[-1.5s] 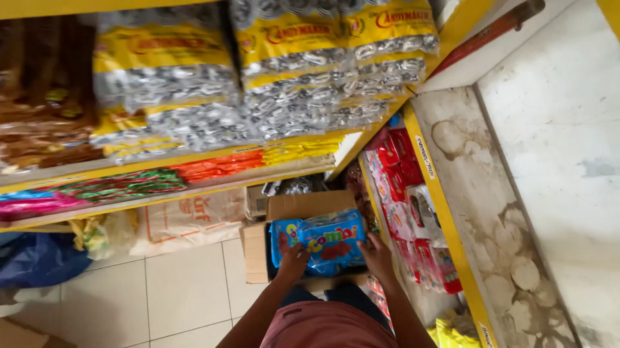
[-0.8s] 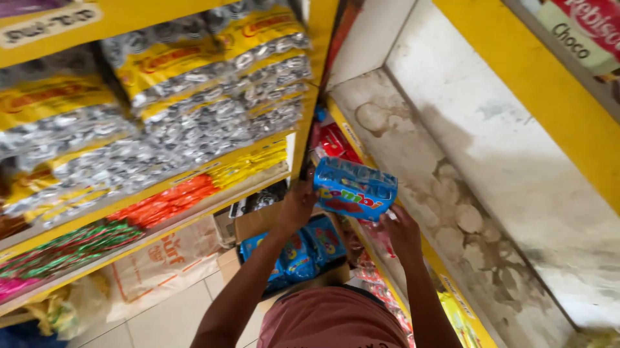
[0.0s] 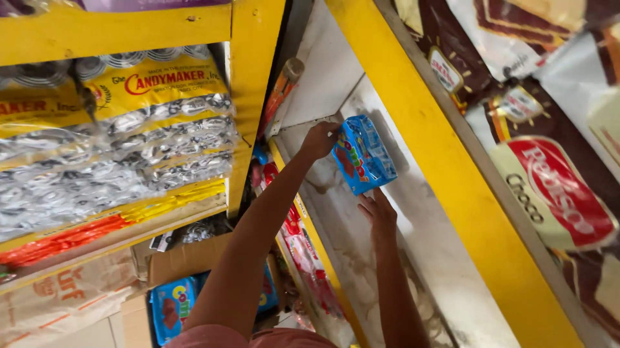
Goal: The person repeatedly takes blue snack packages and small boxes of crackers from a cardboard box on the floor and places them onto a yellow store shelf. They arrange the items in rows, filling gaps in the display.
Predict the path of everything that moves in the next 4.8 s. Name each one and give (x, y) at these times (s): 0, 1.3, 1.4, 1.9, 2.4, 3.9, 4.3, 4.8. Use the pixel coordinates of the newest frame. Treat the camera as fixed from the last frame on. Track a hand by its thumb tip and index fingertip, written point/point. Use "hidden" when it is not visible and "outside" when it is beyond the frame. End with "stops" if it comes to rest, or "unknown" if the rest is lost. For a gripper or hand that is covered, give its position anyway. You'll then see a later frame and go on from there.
blue Combi snack pack: (363, 155) (360, 141) (360, 140) (361, 141) (361, 141) (350, 137) (335, 139) (340, 135)
left hand: (337, 135)/(343, 128) (339, 138)/(337, 120) (339, 137)/(336, 120) (338, 140)/(337, 118) (342, 142)/(335, 119) (323, 148)/(312, 141) (327, 166)/(307, 146) (331, 161)/(316, 141)
right hand: (371, 199)/(373, 184) (361, 183)/(368, 169) (361, 181)/(368, 168) (361, 182)/(368, 167) (359, 169)/(369, 161) (370, 145)/(375, 143) (356, 163)/(376, 148) (351, 157)/(363, 140)

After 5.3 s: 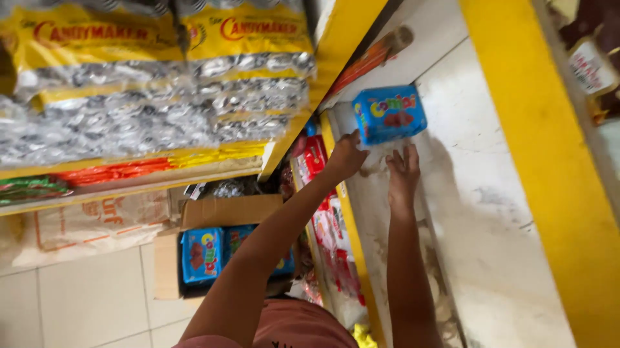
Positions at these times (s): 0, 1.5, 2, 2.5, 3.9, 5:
blue Combi snack pack: (201, 254) (198, 263) (204, 272) (202, 283) (277, 286) (382, 109)
left hand: (365, 151)/(359, 133) (208, 257)/(206, 239) (208, 268)/(209, 257) (194, 278)/(192, 271) (259, 282)/(248, 256) (362, 134)/(348, 121)
right hand: (389, 160)/(411, 145) (225, 306)/(225, 304) (218, 311)/(222, 304) (222, 316)/(229, 298) (323, 264)/(336, 234) (390, 136)/(416, 117)

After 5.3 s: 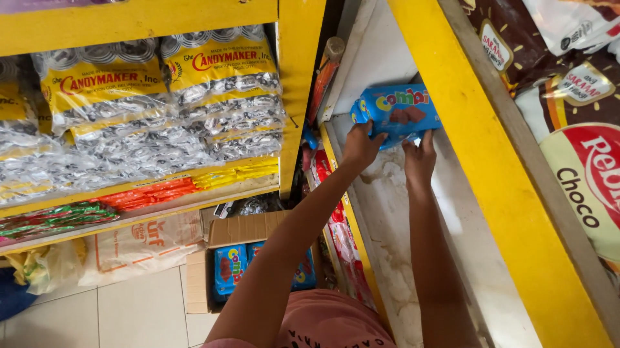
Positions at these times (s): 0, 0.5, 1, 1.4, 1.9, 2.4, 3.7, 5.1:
blue Combi snack pack: (399, 109) (399, 105) (394, 107) (376, 121) stops
blue Combi snack pack: (230, 269) (230, 269) (230, 269) (230, 269) (230, 269) (230, 269) (237, 274) (205, 282)
left hand: (385, 134)/(372, 125) (389, 127)/(374, 122) (382, 132)/(368, 121) (372, 152)/(360, 145) (304, 243)/(303, 230) (273, 303)/(270, 292) (237, 270)/(232, 257) (188, 289)/(182, 282)
right hand: (406, 141)/(429, 118) (405, 133)/(420, 112) (407, 134)/(417, 111) (398, 156)/(410, 135) (312, 242)/(314, 223) (284, 296)/(290, 281) (255, 302)/(255, 303) (245, 305)/(258, 276)

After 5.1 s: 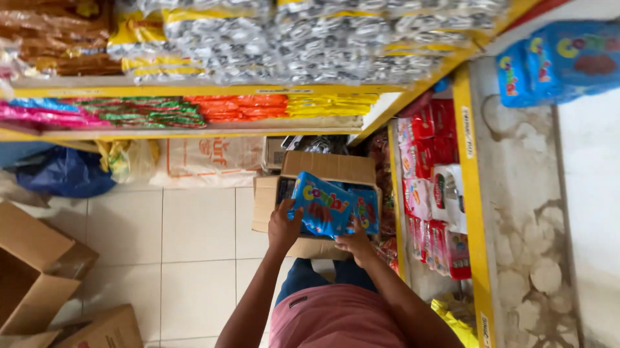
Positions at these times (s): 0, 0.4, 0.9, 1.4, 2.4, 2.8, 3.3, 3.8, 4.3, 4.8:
blue Combi snack pack: (323, 205) (380, 193) (542, 143) (614, 49) (619, 28) (617, 62) stops
blue Combi snack pack: (344, 210) (344, 210) (344, 210) (344, 210) (344, 210) (344, 210) (344, 210) (344, 210) (359, 201) (349, 200)
left hand: (300, 208)/(293, 201) (346, 202)/(337, 193) (473, 167)/(462, 143) (558, 84)/(552, 60) (565, 77)/(561, 39) (543, 93)/(536, 61) (392, 198)/(389, 188) (366, 244)/(369, 240) (373, 235)/(373, 234) (358, 233)/(347, 232)
right hand: (337, 239)/(348, 215) (382, 227)/(402, 194) (518, 171)/(547, 144) (601, 83)/(614, 66) (607, 65)/outside (596, 89)/outside (442, 193)/(448, 177) (389, 216)/(390, 206) (371, 200)/(372, 192) (364, 206)/(369, 196)

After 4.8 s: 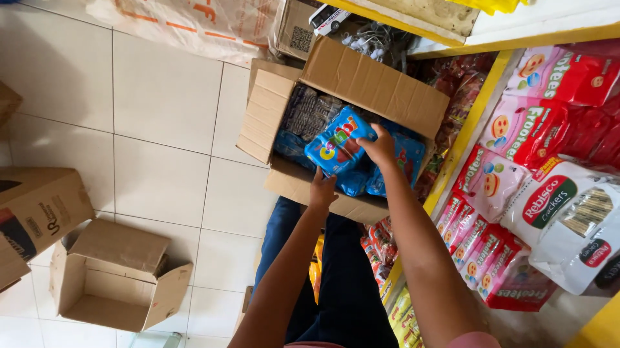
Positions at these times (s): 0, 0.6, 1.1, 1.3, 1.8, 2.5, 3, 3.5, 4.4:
blue Combi snack pack: (340, 141) (343, 164) (355, 183) (382, 198) (605, 303) hidden hidden hidden hidden
left hand: (335, 175)/(320, 165) (327, 197)/(319, 179) (322, 226)/(311, 196) (335, 245)/(324, 203) (453, 337)/(456, 266) unknown
right hand: (357, 139)/(370, 124) (366, 169)/(375, 155) (389, 202)/(407, 180) (425, 231)/(445, 201) outside unknown

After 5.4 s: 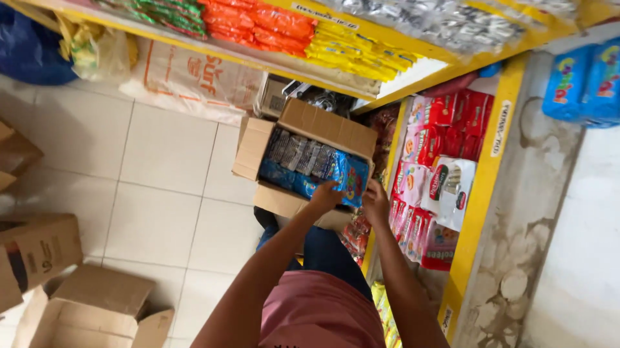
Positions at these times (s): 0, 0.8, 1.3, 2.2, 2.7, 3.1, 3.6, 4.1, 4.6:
blue Combi snack pack: (350, 179) (353, 198) (348, 199) (316, 186) (354, 133) (499, 101) outside outside outside
left hand: (345, 192)/(341, 185) (346, 218)/(341, 219) (340, 210)/(334, 207) (289, 202)/(287, 199) (325, 170)/(319, 173) (497, 192)/(487, 158) outside outside outside
right hand: (364, 193)/(370, 179) (353, 170)/(351, 158) (348, 170)/(344, 161) (336, 200)/(339, 173) (379, 195)/(411, 167) (567, 188)/outside outside outside outside

